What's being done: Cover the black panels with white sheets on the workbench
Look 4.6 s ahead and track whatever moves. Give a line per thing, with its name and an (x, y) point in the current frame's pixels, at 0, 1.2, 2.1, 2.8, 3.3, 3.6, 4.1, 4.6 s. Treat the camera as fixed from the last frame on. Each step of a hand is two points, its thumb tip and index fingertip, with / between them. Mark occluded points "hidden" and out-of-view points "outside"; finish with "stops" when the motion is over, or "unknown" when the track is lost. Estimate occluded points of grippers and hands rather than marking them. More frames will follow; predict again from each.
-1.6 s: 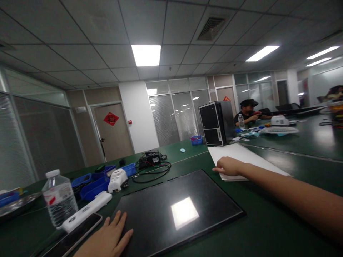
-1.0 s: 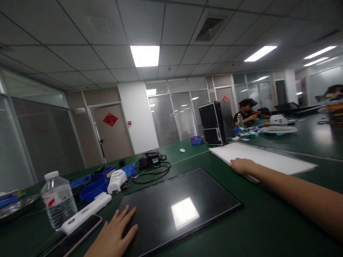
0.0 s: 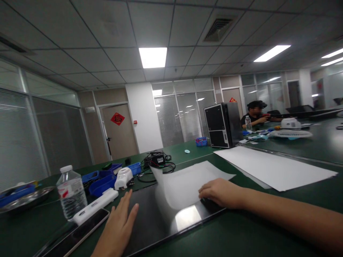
translucent white sheet: hidden (175, 201) (182, 200) (174, 224) hidden hidden hidden hidden
opaque white sheet: (273, 166) (273, 166) hidden (179, 188) (176, 198) (176, 200) (182, 200) (182, 200)
left hand: (137, 205)/(132, 191) (152, 228)/(150, 210) (154, 246)/(159, 216) (153, 241)/(163, 211) (151, 242)/(159, 222) (152, 240)/(158, 225) (151, 243)/(158, 213) (151, 241)/(157, 214)

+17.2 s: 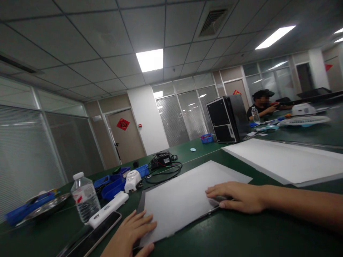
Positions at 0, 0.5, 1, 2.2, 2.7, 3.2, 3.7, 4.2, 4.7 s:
translucent white sheet: hidden hidden hidden hidden hidden outside outside outside (305, 162)
opaque white sheet: hidden hidden hidden (301, 165) (268, 159) (248, 156) (189, 201) (186, 200) (190, 198)
translucent white sheet: (287, 160) (287, 160) (296, 162) (184, 201) (191, 199) (191, 199) hidden hidden hidden
left hand: (151, 247)/(157, 223) (145, 229)/(146, 219) (149, 234)/(148, 219) (148, 237)/(149, 221) (146, 232)/(146, 225) (147, 232)/(147, 225) (143, 224)/(140, 204) (148, 240)/(147, 216) (144, 236)/(144, 219)
right hand: (223, 207)/(208, 197) (243, 164)/(246, 158) (252, 163)/(252, 163) (225, 199)/(211, 189) unknown

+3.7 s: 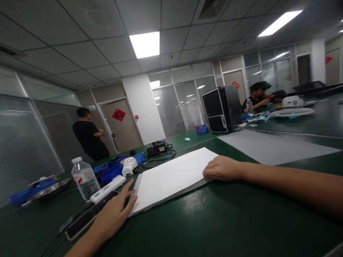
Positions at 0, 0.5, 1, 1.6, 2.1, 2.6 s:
translucent white sheet: (271, 146) (271, 146) (275, 144) (210, 142) (179, 179) (177, 180)
left hand: (136, 196)/(134, 182) (141, 207)/(140, 191) (137, 204)/(138, 193) (136, 203)/(139, 193) (137, 200)/(139, 193) (140, 208)/(140, 191)
right hand: (209, 178)/(205, 177) (208, 182)/(200, 182) (231, 148)/(235, 146) (219, 151)/(217, 151) (207, 176)/(206, 174) (211, 172)/(208, 171)

